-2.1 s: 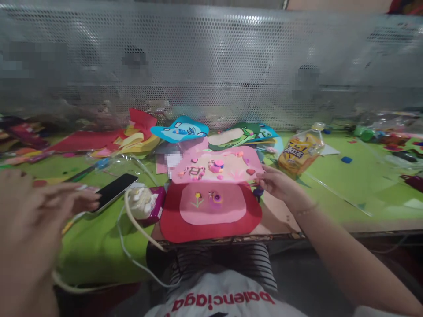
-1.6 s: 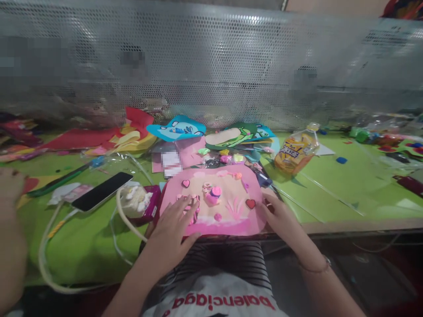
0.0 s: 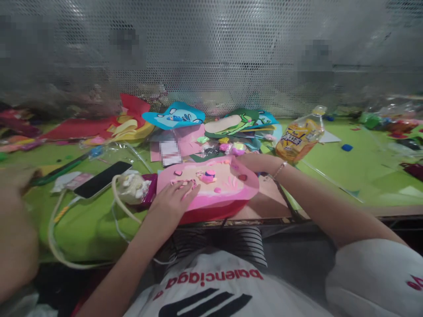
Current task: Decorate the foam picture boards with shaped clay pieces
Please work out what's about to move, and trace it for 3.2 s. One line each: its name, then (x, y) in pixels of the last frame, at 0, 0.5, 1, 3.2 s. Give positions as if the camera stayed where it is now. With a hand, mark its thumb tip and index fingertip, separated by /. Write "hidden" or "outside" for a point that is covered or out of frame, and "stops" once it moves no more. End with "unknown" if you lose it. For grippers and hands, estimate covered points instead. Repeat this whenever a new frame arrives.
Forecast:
pink foam picture board with clay snail: (206, 187) (200, 181) (201, 187) (209, 195)
red foam picture board with pink center: (218, 214) (218, 214) (218, 214) (167, 189)
left hand: (181, 199)/(198, 187) (168, 196)/(186, 180) (169, 211)/(190, 193) (194, 217)/(217, 199)
right hand: (240, 170)/(241, 174) (254, 164)/(248, 166) (250, 193)/(248, 196) (247, 189)/(246, 187)

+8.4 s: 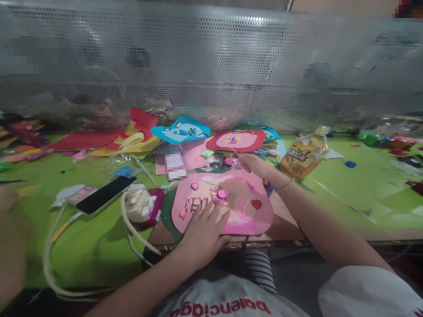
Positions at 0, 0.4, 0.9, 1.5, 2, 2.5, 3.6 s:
thin pink clay sculpting tool: (237, 153) (226, 170) (240, 175) (239, 175) (243, 173) stops
left hand: (231, 236)/(230, 213) (246, 256)/(244, 222) (241, 263)/(251, 242) (233, 258)/(247, 247) (233, 250)/(244, 238) (233, 255)/(244, 244) (233, 252)/(244, 243)
right hand: (238, 153)/(246, 165) (230, 176)/(228, 180) (242, 179)/(236, 178) (241, 173)/(239, 183) (240, 175)/(239, 177) (240, 176)/(239, 176) (241, 173)/(238, 179)

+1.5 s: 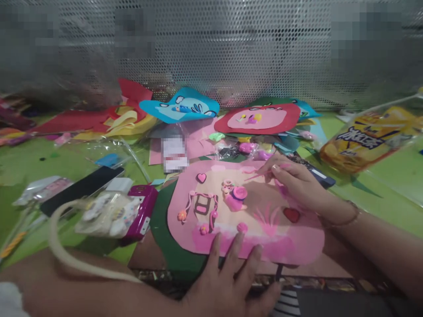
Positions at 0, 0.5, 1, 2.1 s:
left hand: (254, 293)/(278, 282) (254, 281)/(271, 266) (254, 286)/(270, 271) (254, 281)/(270, 270)
right hand: (272, 167)/(266, 182) (270, 170)/(266, 172) (266, 170)/(266, 171) (270, 165)/(264, 174)

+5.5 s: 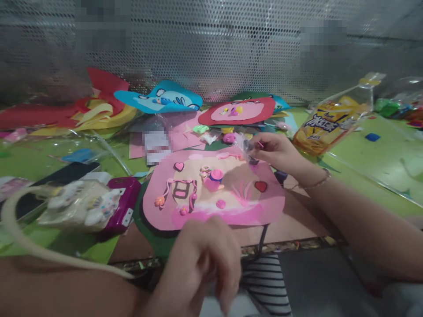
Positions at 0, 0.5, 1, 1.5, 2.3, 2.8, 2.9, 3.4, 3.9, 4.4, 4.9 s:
thin pink clay sculpting tool: (260, 146) (272, 196) (271, 175) (266, 185) (260, 196) (266, 197) (268, 197) (276, 198) (270, 216) (271, 212) (277, 211)
small clear bag of black clay: (247, 148) (260, 225) (246, 203) (249, 212) (239, 220) (246, 219) (244, 220) (245, 227) (236, 229) (235, 225) (242, 231)
left hand: (235, 257)/(231, 240) (241, 232)/(234, 202) (243, 211)/(238, 220) (245, 217)/(245, 229) (250, 227)/(245, 227) (239, 231)/(240, 241) (238, 232)/(241, 239) (252, 236)/(245, 243) (242, 233)/(244, 234) (247, 233)/(242, 238) (250, 243)/(247, 243)
right hand: (249, 154)/(251, 153) (255, 206)/(253, 210) (256, 189)/(243, 185) (251, 192)/(250, 195) (254, 207)/(252, 208) (258, 208)/(257, 210) (257, 206)/(253, 210) (253, 215)/(249, 226) (247, 216)/(248, 222) (247, 212)/(241, 219) (251, 216)/(251, 226)

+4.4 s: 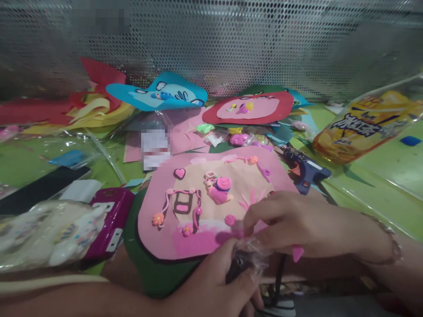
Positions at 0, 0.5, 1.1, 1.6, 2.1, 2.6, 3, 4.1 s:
thin pink clay sculpting tool: (297, 252) (307, 254) (304, 273) (304, 259) (346, 222) (293, 192) (285, 188) (281, 187)
small clear bag of black clay: (247, 261) (256, 271) (256, 275) (255, 269) (258, 269) (268, 292) (265, 290) (273, 300)
left hand: (260, 270)/(254, 273) (264, 284)/(260, 281) (267, 287)/(259, 277) (264, 278)/(261, 270) (269, 271)/(261, 276) (279, 304)/(276, 288) (277, 299)/(274, 283) outside/(266, 310)
right hand: (263, 247)/(255, 254) (270, 256)/(269, 269) (261, 258)/(256, 264) (266, 257)/(261, 266) (280, 218)/(279, 226) (256, 196)/(254, 201) (255, 187)/(253, 194) (255, 195)/(254, 200)

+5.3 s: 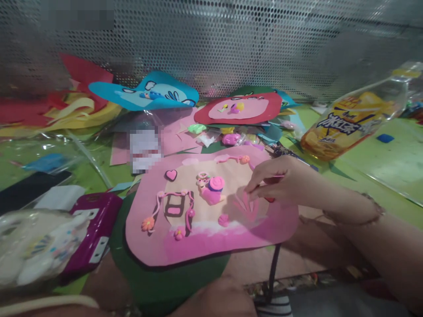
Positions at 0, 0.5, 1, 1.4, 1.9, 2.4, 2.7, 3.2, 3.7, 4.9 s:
thin pink clay sculpting tool: (274, 180) (270, 182) (268, 177) (274, 183) (267, 178) (267, 177) (268, 180) (269, 175) (263, 184) (260, 193)
right hand: (249, 195)/(250, 196) (247, 192)/(251, 196) (250, 182)/(242, 185) (247, 185)/(274, 197) (247, 182)/(255, 192) (248, 183)/(246, 189) (246, 183)/(268, 199) (248, 181)/(248, 185) (245, 188)/(239, 191) (249, 196)/(244, 204)

